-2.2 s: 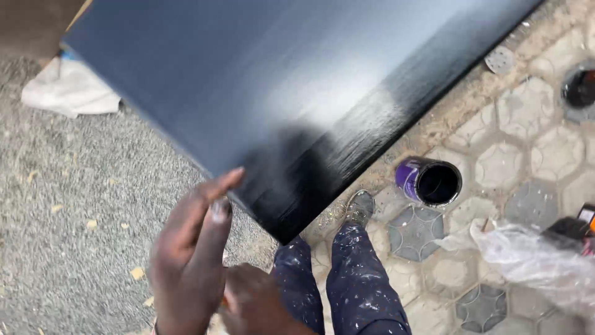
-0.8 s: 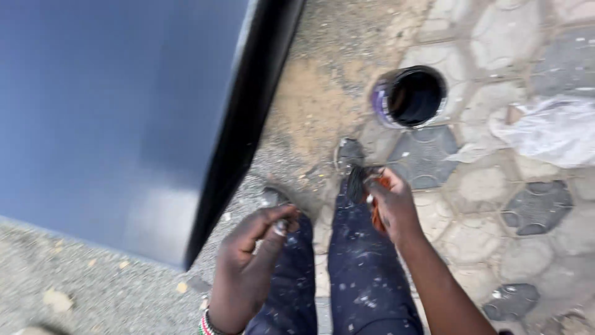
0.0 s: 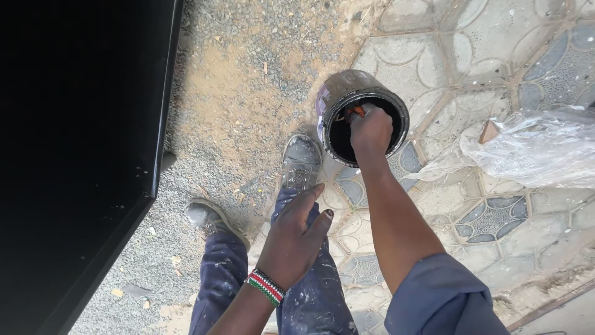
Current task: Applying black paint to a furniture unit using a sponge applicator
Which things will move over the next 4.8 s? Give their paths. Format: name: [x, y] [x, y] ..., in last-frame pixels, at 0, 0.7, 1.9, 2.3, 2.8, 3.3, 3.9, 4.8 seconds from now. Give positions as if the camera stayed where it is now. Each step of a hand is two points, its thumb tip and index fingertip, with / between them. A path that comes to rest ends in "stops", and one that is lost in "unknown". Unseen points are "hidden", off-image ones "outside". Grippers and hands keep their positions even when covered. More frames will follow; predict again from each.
black sponge applicator with orange cloth: [355, 114] [353, 140] [359, 142] [351, 111] [353, 131] [354, 143] [393, 181] outside
left hand: [327, 215]/[322, 186] [321, 225]/[318, 201] [325, 150]/[317, 140] [326, 152]/[316, 141] [308, 154]/[306, 140] [309, 156]/[307, 142] [299, 238]/[315, 214] outside
right hand: [357, 118]/[359, 117] [354, 135]/[351, 126] [357, 140]/[371, 130] [352, 115]/[354, 110] [358, 123]/[358, 124] [356, 136]/[352, 136] [385, 158]/[370, 152] outside

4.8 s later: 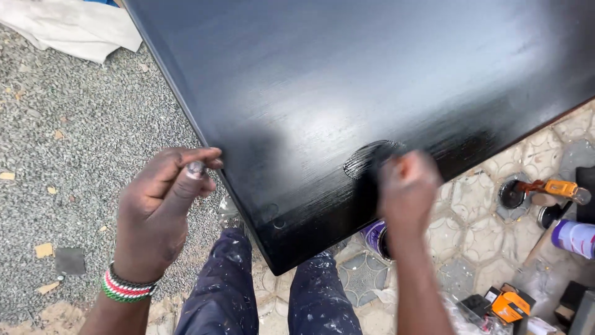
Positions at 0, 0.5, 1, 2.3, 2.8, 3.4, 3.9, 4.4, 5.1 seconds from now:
black sponge applicator with orange cloth: [387, 169] [491, 118] [382, 173] [350, 158] [155, 236] [412, 274] [382, 236] [378, 244] [378, 246]
left hand: [204, 168]/[221, 153] [252, 153]/[262, 134] [270, 136]/[278, 114] [283, 102]/[292, 78] [292, 117]/[299, 77] [430, 279]/[423, 274] [407, 251]/[397, 239] [398, 246]/[386, 236] [374, 244]/[367, 230]
right hand: [378, 169]/[381, 179] [474, 118]/[478, 112] [394, 167]/[391, 169] [370, 158]/[368, 156] [175, 236]/[181, 233] [411, 269]/[425, 273] [381, 239]/[382, 238] [383, 242]/[380, 239] [379, 239]/[379, 244]

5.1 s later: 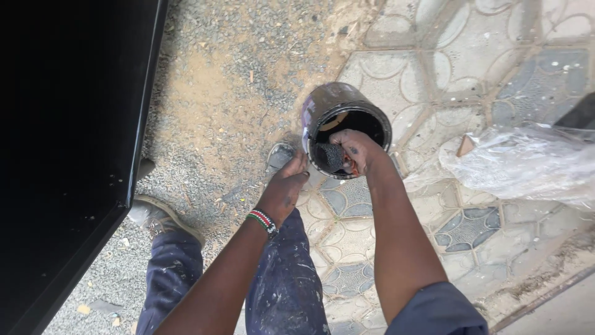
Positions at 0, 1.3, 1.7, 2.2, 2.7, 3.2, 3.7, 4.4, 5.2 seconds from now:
black sponge applicator with orange cloth: [333, 158] hidden hidden outside outside outside outside outside outside

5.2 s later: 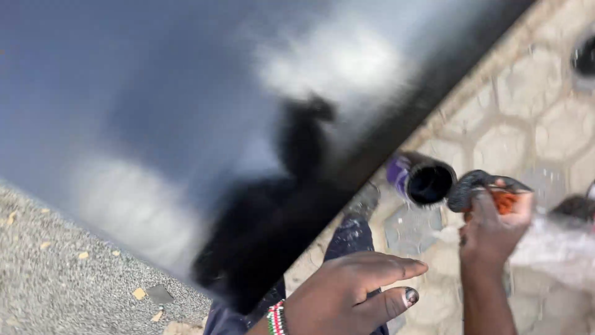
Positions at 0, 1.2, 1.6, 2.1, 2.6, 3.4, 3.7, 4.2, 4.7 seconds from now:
black sponge applicator with orange cloth: [485, 195] [419, 188] [412, 195] [412, 189] [421, 210] [413, 178] [423, 189] [439, 199] [490, 158]
left hand: [407, 294]/[420, 267] [419, 205]/[407, 194] [416, 207]/[404, 197] [415, 204]/[402, 194] [415, 198]/[401, 190] [411, 204]/[401, 197] [410, 204]/[402, 197] [427, 212]/[421, 202] [361, 278]/[376, 272]
right hand: [478, 188]/[503, 186] [421, 182]/[423, 183] [415, 191]/[411, 187] [416, 190]/[417, 189] [424, 204]/[419, 203] [414, 181]/[414, 179] [427, 186]/[430, 187] [443, 190]/[437, 185] [499, 139]/[486, 124]

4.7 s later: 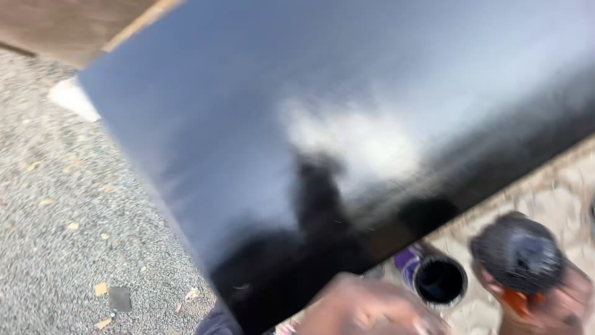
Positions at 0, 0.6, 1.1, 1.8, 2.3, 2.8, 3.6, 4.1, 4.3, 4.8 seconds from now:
black sponge applicator with orange cloth: [519, 262] [252, 77] [375, 40] [396, 11] outside [350, 21] [122, 107] [162, 68] [186, 39] outside
left hand: [410, 309]/[414, 316] [110, 17]/[137, 18] outside/[143, 24] outside outside outside/[166, 5] outside outside outside outside/[2, 50]
right hand: [531, 246]/[519, 229] [253, 73]/[264, 74] [362, 58]/[367, 47] [369, 30]/[375, 31] [366, 32]/[366, 24] [341, 39]/[340, 45] [136, 104]/[132, 103] [161, 68]/[164, 69] [101, 81]/[110, 85] outside

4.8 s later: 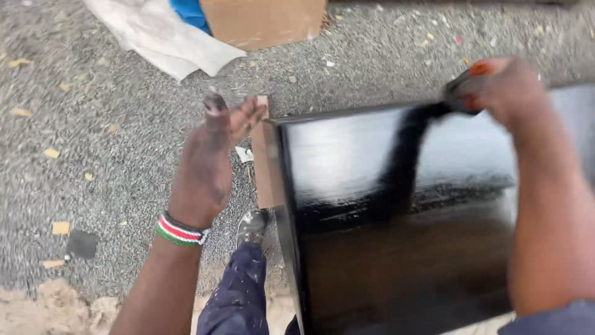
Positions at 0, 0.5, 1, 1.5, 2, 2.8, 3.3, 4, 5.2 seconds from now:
black sponge applicator with orange cloth: [468, 87] [262, 128] outside outside outside [510, 296] outside outside outside
purple can of black paint: [388, 314] [388, 314] [388, 314] [388, 314] [388, 314] [388, 314] [388, 314] [395, 305] [481, 304]
left hand: [222, 112]/[262, 99] [183, 227]/[219, 195] outside/[254, 329] outside outside outside outside [384, 299]/[369, 289] [463, 305]/[448, 292]
right hand: [473, 96]/[469, 91] [281, 136]/[282, 129] outside/[299, 334] outside [318, 330]/outside [516, 297]/[517, 290] [453, 334]/[452, 326] [401, 333]/[400, 330] outside

